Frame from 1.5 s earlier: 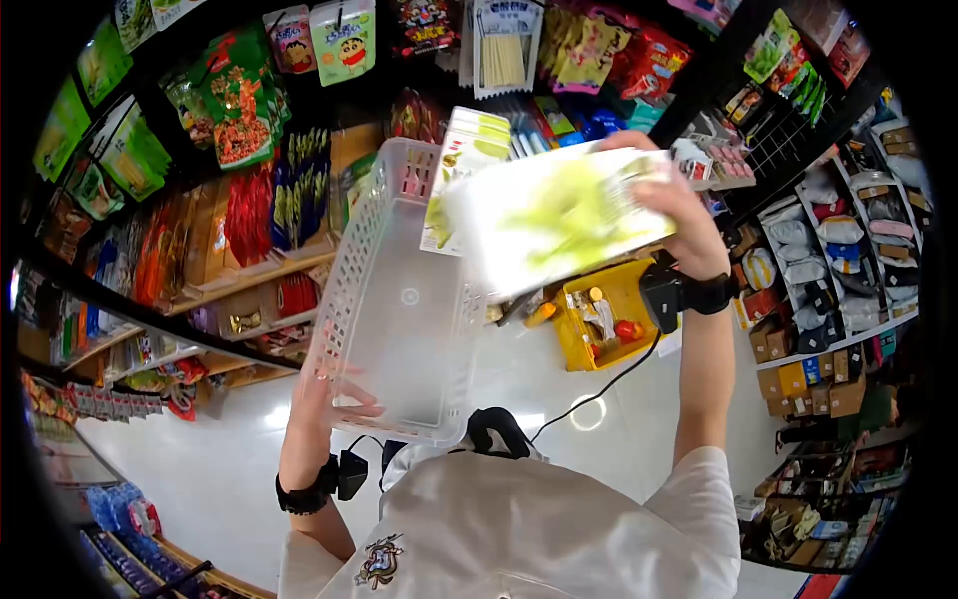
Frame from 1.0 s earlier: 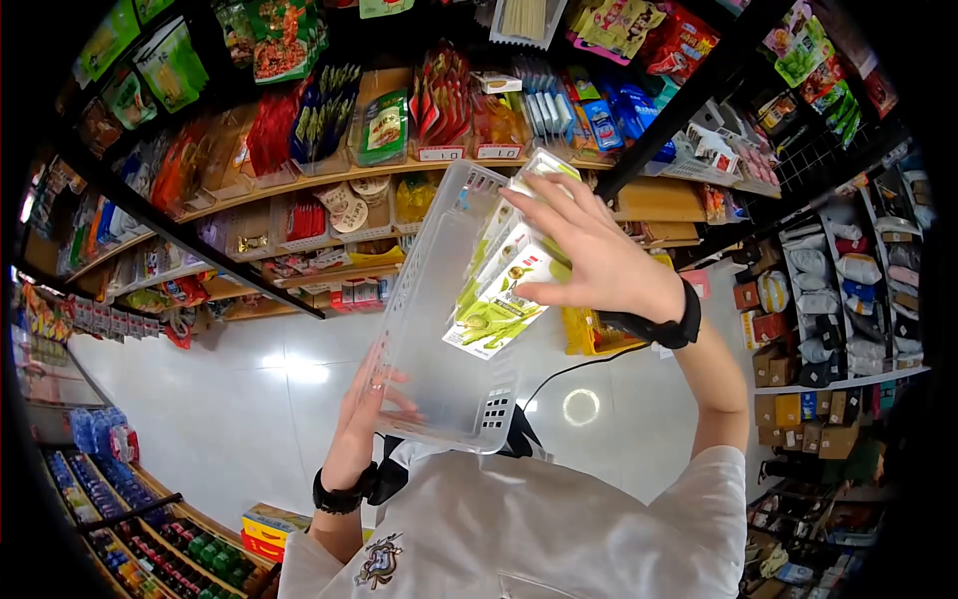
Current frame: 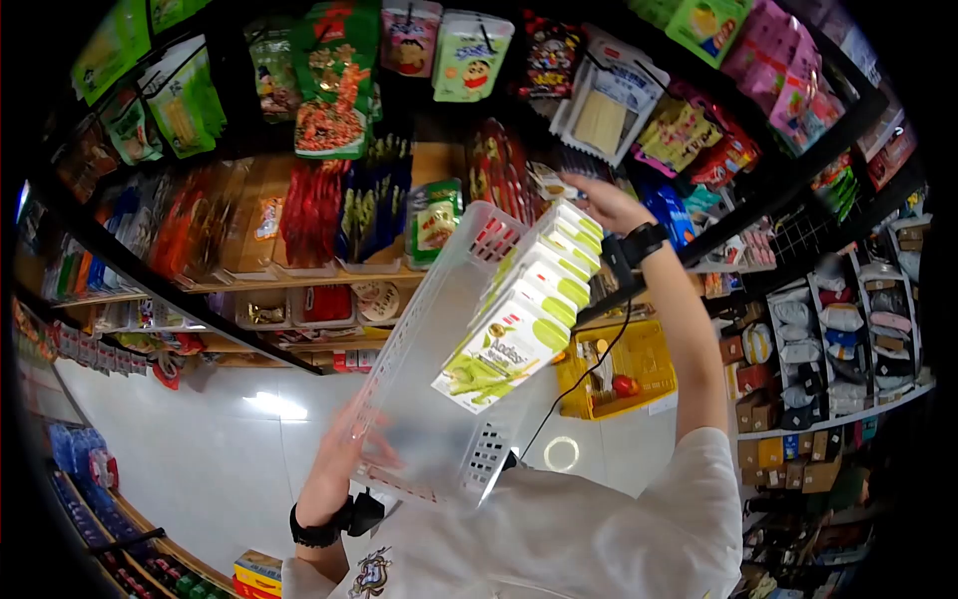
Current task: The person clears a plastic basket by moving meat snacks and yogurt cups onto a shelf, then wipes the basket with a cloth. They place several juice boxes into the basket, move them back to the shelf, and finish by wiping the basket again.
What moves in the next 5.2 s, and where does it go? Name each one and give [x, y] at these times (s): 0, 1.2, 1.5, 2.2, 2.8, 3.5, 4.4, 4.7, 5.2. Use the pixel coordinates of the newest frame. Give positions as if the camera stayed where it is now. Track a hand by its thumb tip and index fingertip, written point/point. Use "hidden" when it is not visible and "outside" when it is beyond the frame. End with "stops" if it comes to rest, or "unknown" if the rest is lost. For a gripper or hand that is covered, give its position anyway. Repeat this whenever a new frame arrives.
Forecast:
clear plastic basket: [449, 356] [529, 406] [554, 431] [550, 443] [511, 388] [507, 358] [532, 386] [563, 406] [590, 425]
green and white snack box: [501, 356] [579, 383] [606, 409] [594, 405] [552, 356] [549, 322] [603, 410] [663, 497] [701, 516]
bunch of green and white snack boxes: [539, 282] [631, 332] [653, 363] [622, 352] [580, 281] [585, 248] [609, 376] [664, 457] [696, 488]
brown and white snack box: [551, 183] [605, 266] [618, 370] [578, 526] [494, 477] [430, 486] [467, 496] [500, 523] [534, 527]
left hand: [359, 428]/[372, 388] [449, 451]/[448, 400] [497, 486]/[477, 433] [502, 515]/[495, 468] [436, 464]/[441, 422] [417, 430]/[424, 382] [463, 461]/[455, 411] [504, 497]/[496, 445] [538, 510]/[525, 458]
right hand: [567, 174]/[557, 183] [677, 257]/[657, 208] [680, 361]/[662, 321] [616, 528]/[598, 515] [536, 505]/[517, 468] [579, 327]/[625, 218] [610, 421]/[590, 377] [670, 496]/[653, 473] [712, 511]/[694, 496]

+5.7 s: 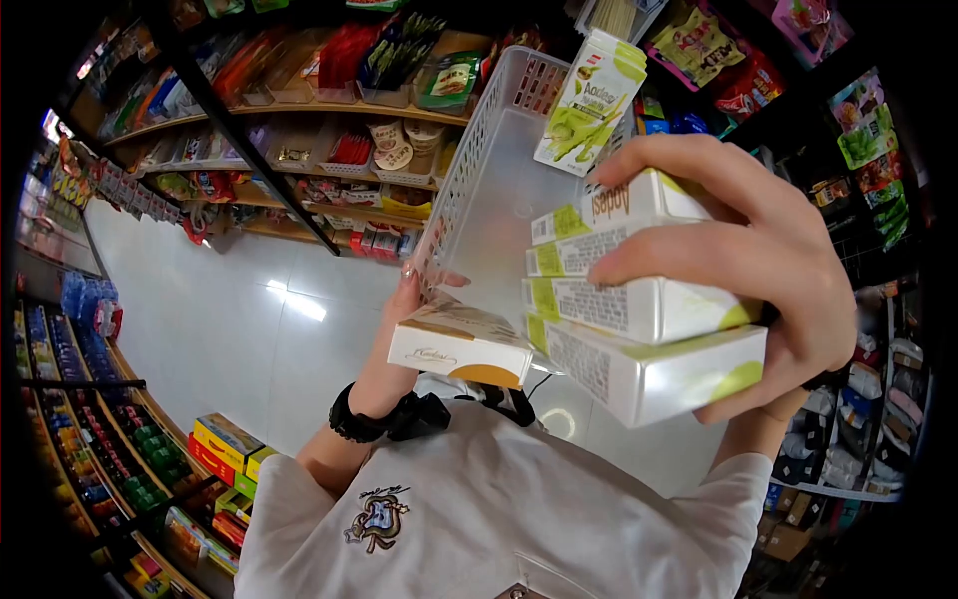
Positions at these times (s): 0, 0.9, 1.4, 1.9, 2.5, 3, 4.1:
clear plastic basket: [501, 202] [511, 213] [500, 173] [465, 143] [450, 108] [469, 147] [473, 202]
green and white snack box: [659, 371] [578, 389] [551, 392] [499, 369] [414, 181] [526, 160] [542, 349]
bunch of green and white snack boxes: [629, 262] [571, 299] [534, 291] [483, 226] [446, 117] [518, 111] [534, 265]
brown and white snack box: [461, 344] [427, 351] [439, 354] [393, 284] [352, 219] [385, 273] [404, 342]
left hand: [400, 261]/[437, 233] [397, 281]/[428, 254] [401, 272]/[416, 230] [365, 205]/[395, 179] [346, 156]/[374, 149] [376, 194]/[395, 175] [382, 282]/[404, 245]
right hand: [662, 432]/[629, 254] [585, 394]/[543, 300] [555, 402]/[518, 288] [520, 309]/[458, 243] [422, 216]/[375, 158] [525, 204]/[524, 115] [555, 373]/[549, 311]

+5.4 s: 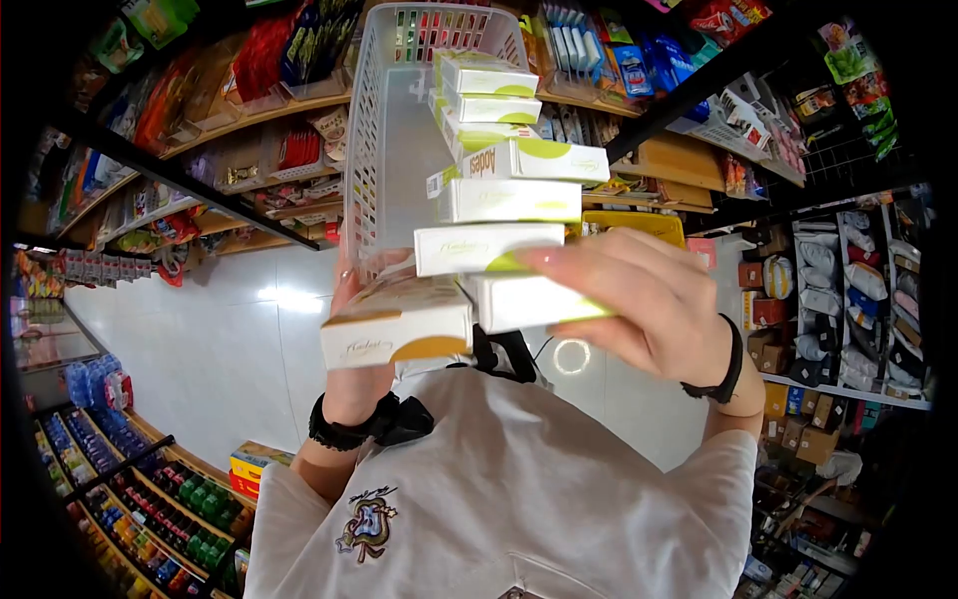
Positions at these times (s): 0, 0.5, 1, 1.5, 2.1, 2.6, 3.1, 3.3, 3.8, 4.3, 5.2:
clear plastic basket: [431, 157] [456, 184] [500, 257] [472, 220] [390, 127] [344, 170] [343, 171] [360, 178] [501, 253] [655, 319] [706, 223]
green and white snack box: [536, 297] [585, 326] [561, 226] [502, 206] [461, 117] [382, 156] [376, 165] [397, 176] [542, 262] [666, 340] [724, 220]
bunch of green and white snack boxes: [509, 202] [541, 239] [535, 153] [527, 68] [461, 49] [437, 17] [424, 28] [444, 32] [623, 118] [745, 249] [736, 187]
brown and white snack box: [398, 322] [416, 352] [404, 292] [393, 295] [303, 224] [292, 100] [278, 107] [307, 126] [488, 207] [699, 305] [702, 202]
left hand: [343, 275]/[356, 223] [373, 312]/[376, 256] [389, 351]/[428, 308] [365, 340]/[399, 302] [304, 262]/[342, 248] [251, 215]/[290, 187] [251, 217]/[292, 189] [265, 238]/[301, 202] [396, 331]/[406, 265] [590, 365]/[572, 306] [678, 236]/[667, 211]
right hand: [550, 333]/[529, 256] [604, 333]/[588, 289] [586, 266]/[586, 184] [523, 189]/[448, 108] [296, 243]/[224, 188] [289, 94]/[304, 50] [270, 124]/[290, 73] [298, 130]/[323, 76] [486, 199]/[486, 90] [685, 305]/[732, 247] [713, 280]/[709, 273]

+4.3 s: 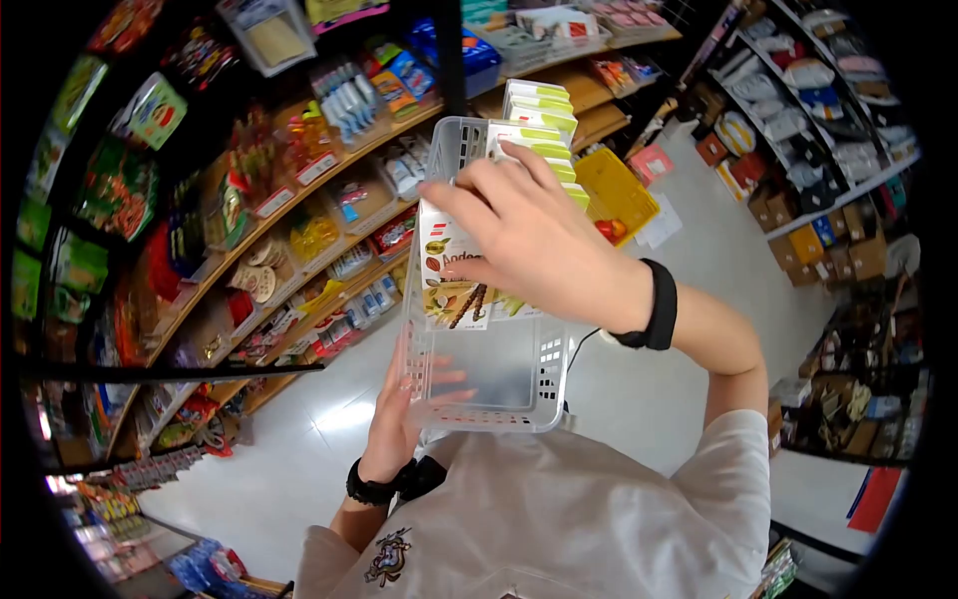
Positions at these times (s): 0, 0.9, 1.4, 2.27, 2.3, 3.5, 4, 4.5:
clear plastic basket: [486, 292] [564, 151] [592, 178] [293, 288] [278, 290] [193, 209] [187, 211] [197, 196]
green and white snack box: [516, 302] [582, 137] [622, 168] [309, 232] [293, 228] [211, 166] [202, 173] [206, 159]
bunch of green and white snack boxes: [542, 153] [578, 89] [616, 124] [249, 170] [232, 169] [181, 124] [175, 135] [189, 120]
brown and white snack box: [457, 267] [549, 132] [589, 167] [264, 284] [248, 281] [178, 193] [173, 202] [178, 186]
left hand: [405, 379]/[407, 328] [535, 180]/[522, 164] [582, 231]/[564, 208] [309, 395]/[285, 359] [291, 391]/[270, 354] [149, 265]/[180, 244] [160, 275]/[175, 256] [168, 252]/[177, 241]
right hand: [457, 273]/[433, 191] [605, 192]/[607, 186] [645, 200]/[620, 195] [365, 273]/[338, 264] [344, 268]/[319, 260] [206, 183]/[226, 168] [234, 121]/[225, 124] [243, 126]/[231, 134]

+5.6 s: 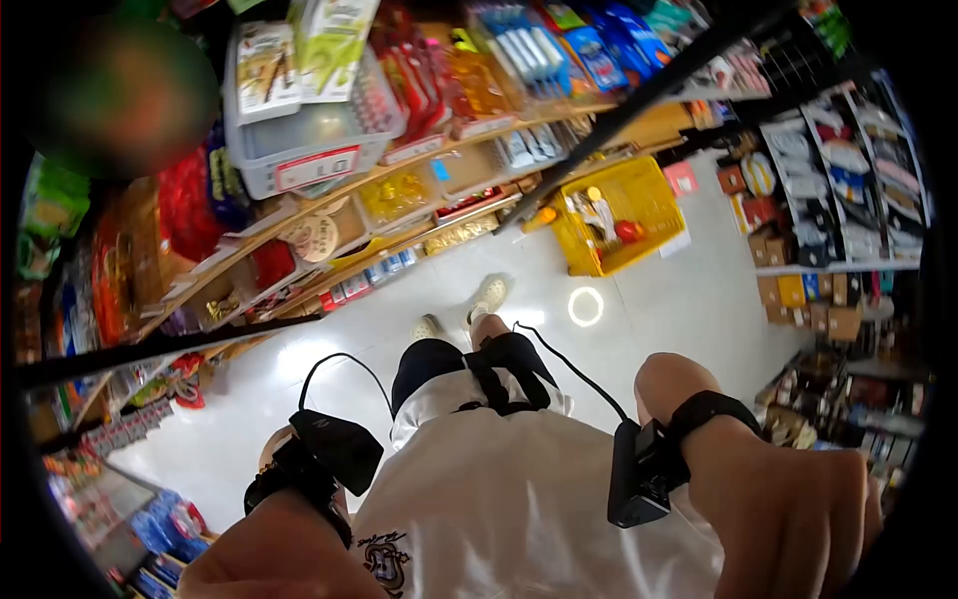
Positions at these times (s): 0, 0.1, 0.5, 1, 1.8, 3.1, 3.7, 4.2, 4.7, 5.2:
clear plastic basket: hidden hidden hidden hidden [807, 125] [743, 134] [755, 201] [739, 215] [752, 192] [764, 216]
orange and yellow candy packets: hidden hidden hidden hidden [807, 124] [731, 146] [748, 235] [738, 273] [752, 144] [710, 54]
red milk candy packets: hidden hidden hidden hidden hidden [715, 113] [728, 193] [709, 219] [716, 198] [714, 222]

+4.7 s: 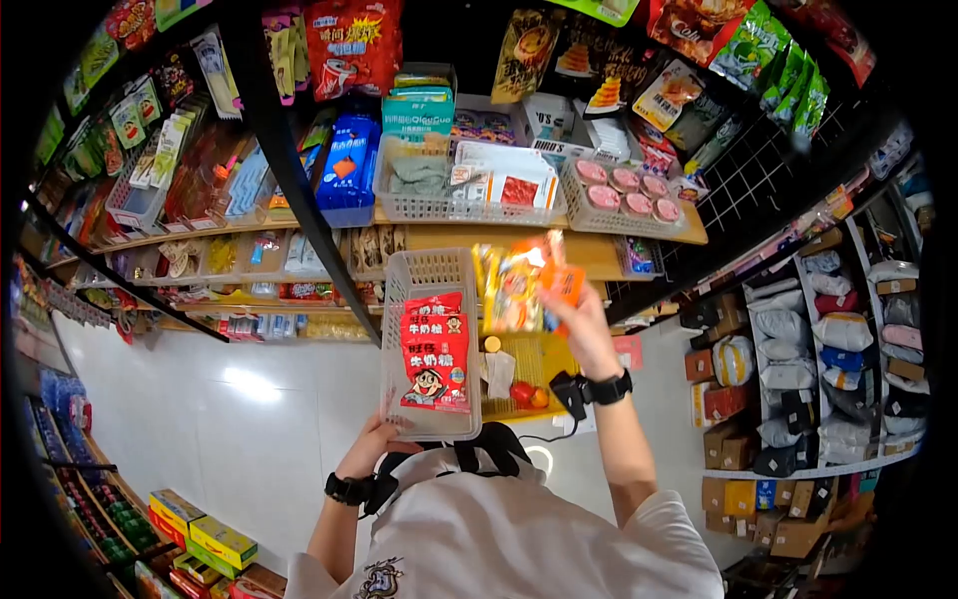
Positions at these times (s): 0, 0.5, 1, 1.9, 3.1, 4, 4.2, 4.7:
clear plastic basket: [431, 344] [370, 369] [336, 363] [348, 360] [365, 316] [319, 306] [326, 328] [280, 397]
orange and yellow candy packets: [524, 285] [468, 154] [445, 163] [441, 170] stops
red milk candy packets: [434, 352] [376, 371] [356, 360] [370, 366] [513, 145] stops
gray-green cloth: [419, 175] [419, 175] [419, 175] [419, 175] [419, 175] [417, 120] [458, 93] [471, 306]
left hand: [397, 432]/[391, 390] [373, 471]/[354, 427] [336, 457]/[323, 410] [312, 437]/[320, 389] [349, 396]/[337, 356] [298, 390]/[304, 346] [312, 416]/[316, 371] [304, 479]/[274, 450]
right hand: [542, 296]/[546, 272] [488, 146]/[484, 133] [451, 164]/[472, 132] [373, 370]/[376, 320] [402, 162]/[403, 148] [427, 103]/[432, 98] [486, 87]/[487, 80] [484, 269]/[460, 269]

